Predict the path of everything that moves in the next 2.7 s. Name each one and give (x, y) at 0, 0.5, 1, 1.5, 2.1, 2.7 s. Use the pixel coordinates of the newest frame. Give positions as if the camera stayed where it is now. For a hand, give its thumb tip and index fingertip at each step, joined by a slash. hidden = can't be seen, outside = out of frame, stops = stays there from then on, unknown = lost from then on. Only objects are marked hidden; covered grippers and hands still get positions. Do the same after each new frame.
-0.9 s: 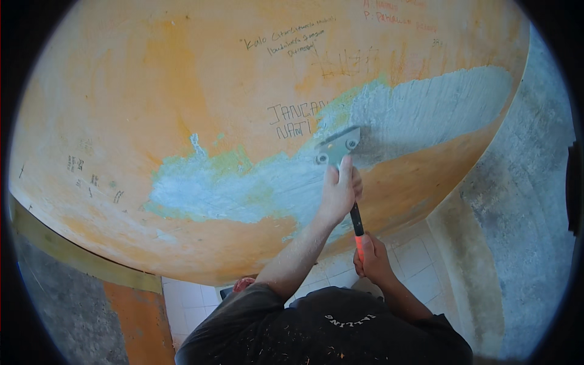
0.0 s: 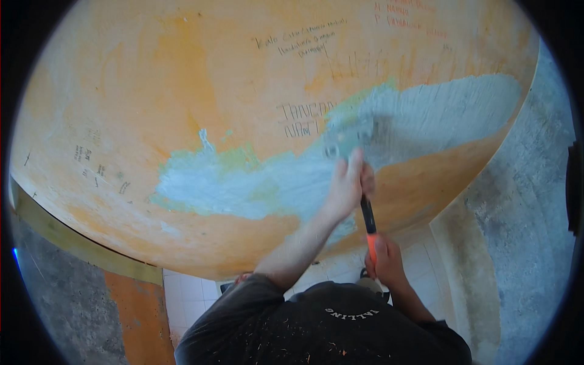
paint scraper with black and orange handle: (364, 195) (357, 205) (352, 199) (362, 232) (434, 207) (435, 188)
left hand: (355, 149)/(358, 172) (352, 158)/(356, 173) (347, 158)/(354, 169) (353, 202)/(360, 210) (417, 183)/(429, 185) (415, 165)/(431, 181)
right hand: (376, 235)/(363, 244) (372, 240)/(360, 247) (364, 237)/(349, 244) (377, 267)/(373, 259) (452, 233)/(442, 227) (455, 208)/(447, 204)

